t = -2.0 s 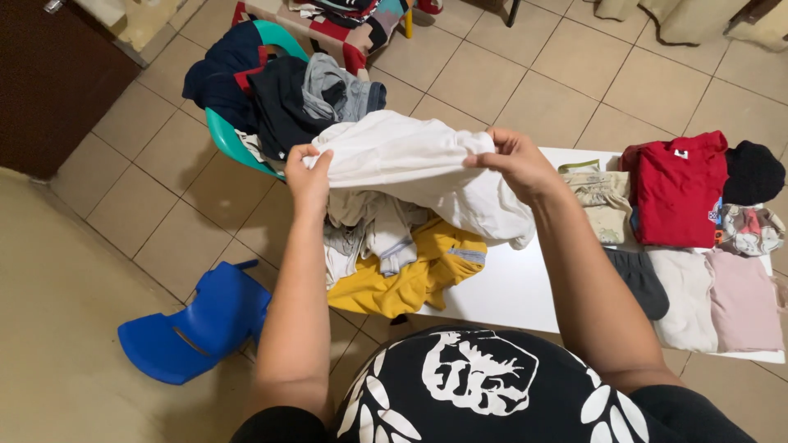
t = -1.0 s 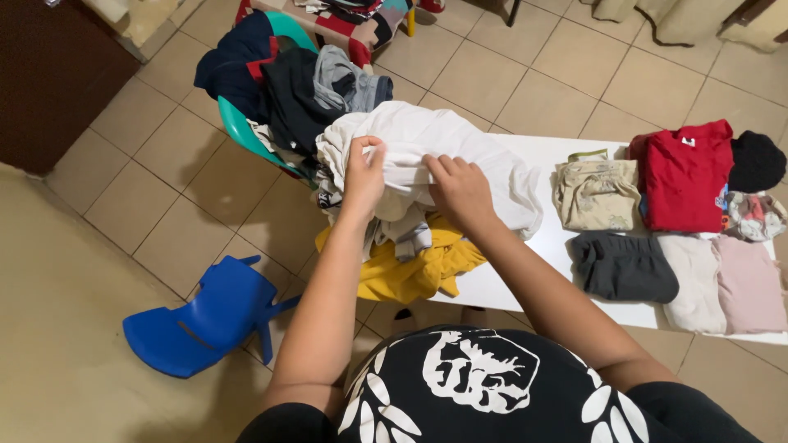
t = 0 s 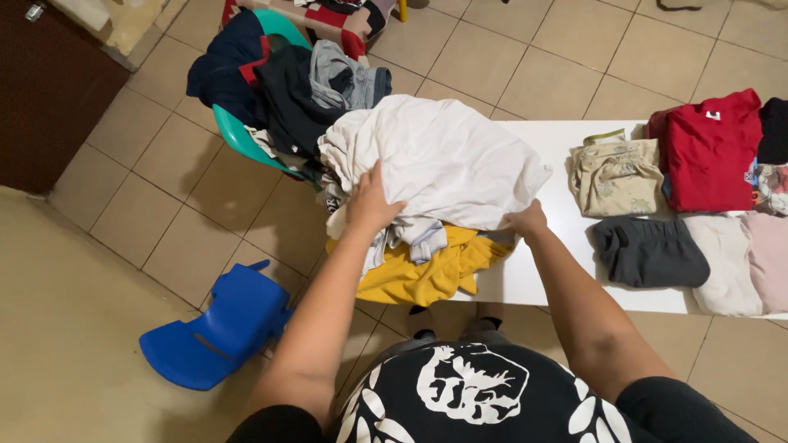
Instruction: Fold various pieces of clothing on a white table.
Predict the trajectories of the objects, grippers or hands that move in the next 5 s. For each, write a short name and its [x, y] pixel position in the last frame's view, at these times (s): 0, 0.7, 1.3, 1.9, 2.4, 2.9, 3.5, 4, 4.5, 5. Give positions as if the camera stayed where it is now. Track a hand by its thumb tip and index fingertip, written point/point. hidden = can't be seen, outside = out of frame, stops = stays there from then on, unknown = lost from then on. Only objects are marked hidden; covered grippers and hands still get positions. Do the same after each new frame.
white T-shirt with Mickey Mouse print: [433, 162] [430, 191] [432, 186] [427, 178] [420, 192] [438, 191] [475, 206] [470, 213] [482, 222] [473, 221]
left hand: [404, 203]/[376, 155] [414, 215]/[400, 230] [445, 194]/[434, 195] [423, 125]/[421, 132] [398, 138]/[396, 158] [447, 132]/[441, 155] [495, 163]/[492, 153] [418, 170]/[425, 173] [465, 191]/[458, 192] [490, 216]/[480, 208]
right hand: [504, 212]/[531, 201] [508, 173]/[509, 170] [451, 144]/[436, 134] [447, 138]/[448, 107] [474, 162]/[456, 131] [469, 178]/[471, 166] [528, 176]/[523, 176] [556, 217]/[550, 223] [527, 215]/[528, 223] [526, 227]/[519, 217]

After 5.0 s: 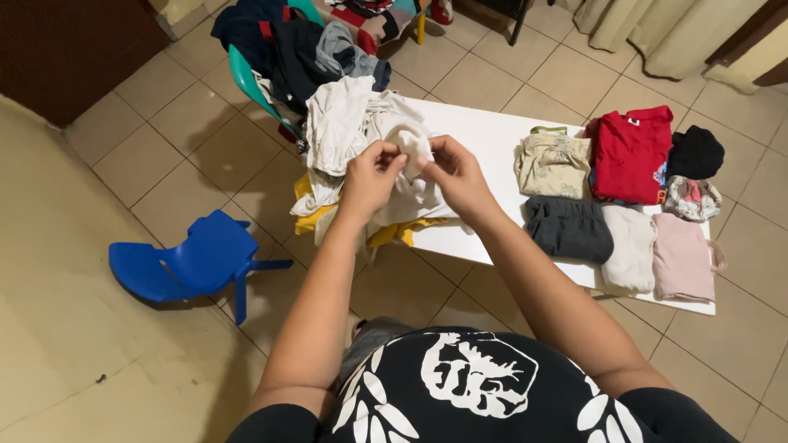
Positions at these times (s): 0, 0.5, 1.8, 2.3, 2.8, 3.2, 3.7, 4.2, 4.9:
white T-shirt with Mickey Mouse print: [384, 154] [349, 149] [382, 161] [381, 180] [367, 170] [341, 154] [350, 113] [377, 128] [376, 129]
left hand: [404, 159]/[399, 154] [375, 168]/[373, 152] [346, 72]/[319, 32] [347, 202]/[339, 204] [335, 224]/[337, 231] [268, 179]/[291, 180] [205, 68]/[208, 45] [315, 111]/[314, 106] [314, 119]/[312, 126]
right hand: [420, 158]/[419, 153] [378, 155]/[377, 145] [429, 102]/[429, 65] [469, 228]/[469, 223] [457, 139]/[452, 143] [478, 134]/[472, 139] [516, 92]/[502, 92] [458, 137]/[456, 137] [458, 116]/[463, 115]

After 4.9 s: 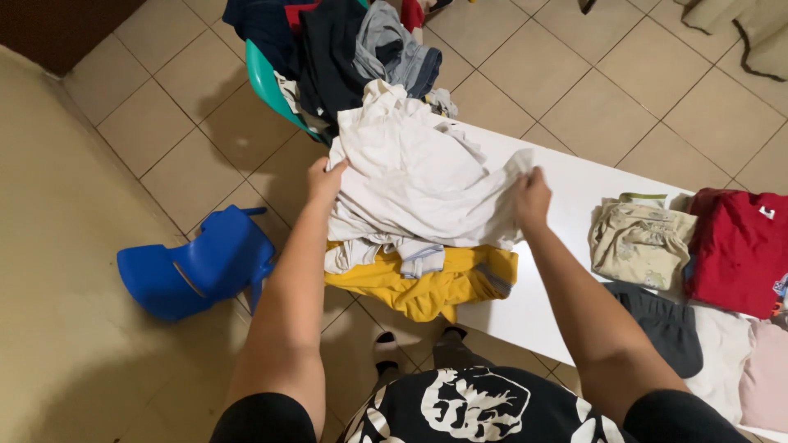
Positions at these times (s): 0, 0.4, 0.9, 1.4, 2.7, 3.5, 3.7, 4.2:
white T-shirt with Mickey Mouse print: [419, 178] [427, 184] [374, 220] [358, 250] [433, 332] [341, 253] [318, 255] [219, 162]
left hand: [347, 161]/[343, 165] [398, 141]/[389, 115] [390, 145]/[392, 127] [279, 173]/[265, 144] [369, 308]/[369, 302] [111, 232]/[116, 217] [70, 229]/[76, 221] outside
right hand: [521, 175]/[526, 171] [526, 140]/[523, 129] [387, 184]/[385, 158] [298, 211]/[307, 208] [368, 328]/[390, 314] [505, 177]/[508, 167] [492, 120]/[485, 112] outside

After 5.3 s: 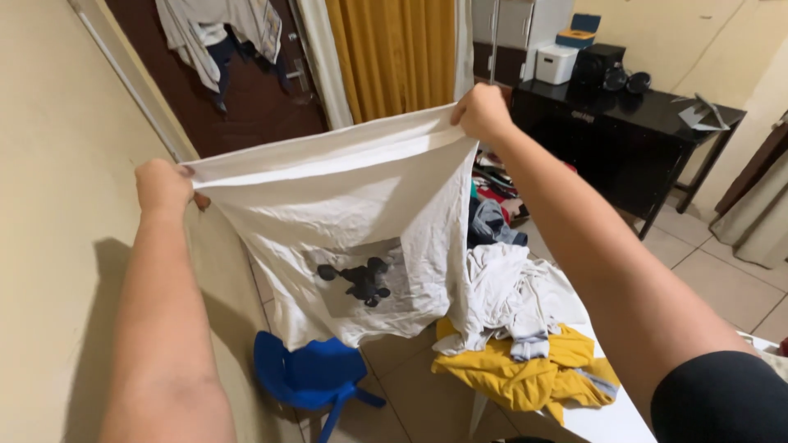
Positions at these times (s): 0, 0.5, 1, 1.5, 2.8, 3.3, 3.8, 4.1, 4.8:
white T-shirt with Mickey Mouse print: [351, 228] [351, 223] [339, 227] [347, 242] [405, 260] [421, 251] [542, 269] [587, 284] [561, 352]
left hand: [191, 180]/[188, 171] [185, 176]/[180, 177] [178, 179]/[164, 190] [192, 184]/[198, 187] [368, 299]/[356, 304] [335, 254]/[347, 244] [459, 227]/[476, 204] [528, 220]/[558, 205] [531, 326]/[518, 303]
right hand: [468, 116]/[454, 116] [475, 117]/[467, 118] [445, 133]/[475, 129] [454, 147]/[454, 134] [407, 134]/[405, 139] [564, 143]/[556, 148] outside/[773, 189] outside [741, 355]/[737, 359]

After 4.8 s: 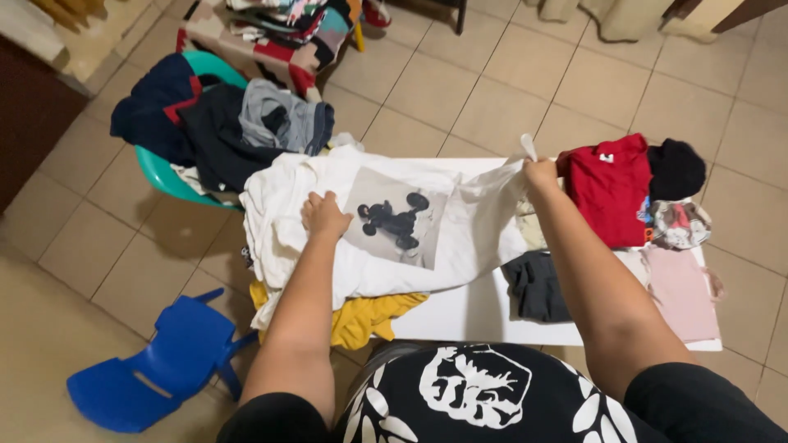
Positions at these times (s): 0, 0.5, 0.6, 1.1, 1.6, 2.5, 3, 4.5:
white T-shirt with Mickey Mouse print: [388, 224] [389, 227] [388, 227] [377, 229] [386, 233] [370, 208] [330, 216] [343, 182]
left hand: [352, 216]/[333, 197] [330, 213]/[311, 200] [332, 219]/[317, 206] [309, 203]/[286, 216] [312, 171]/[305, 168] [212, 124]/[206, 116] [68, 128]/[61, 120] [192, 191]/[185, 180]
right hand: [524, 158]/[523, 161] [532, 165]/[529, 164] [532, 165]/[528, 165] [527, 166]/[526, 166] [528, 167]/[527, 170] [562, 144]/[594, 100] [582, 132]/[596, 103] [508, 144]/[503, 131]

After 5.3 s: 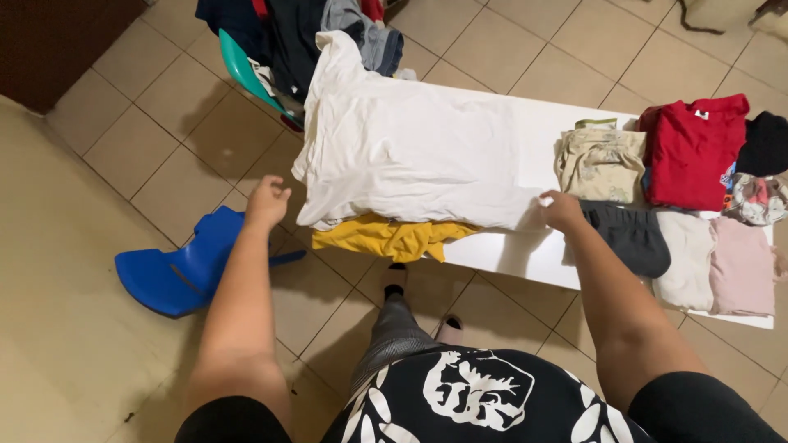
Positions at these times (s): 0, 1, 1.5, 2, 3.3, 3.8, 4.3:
white T-shirt with Mickey Mouse print: [406, 160] [398, 165] [397, 169] [395, 149] [410, 188] [364, 172] [361, 191]
left hand: [289, 194]/[280, 184] [353, 134]/[353, 120] [328, 101]/[314, 105] [306, 53]/[306, 48] [382, 185]/[387, 156] [324, 154]/[353, 150] [325, 182]/[327, 167]
right hand: [537, 207]/[539, 198] [506, 175]/[510, 163] [496, 118]/[484, 90] [506, 121]/[508, 114] [512, 207]/[518, 211] [362, 161]/[366, 136] [399, 164]/[424, 155]

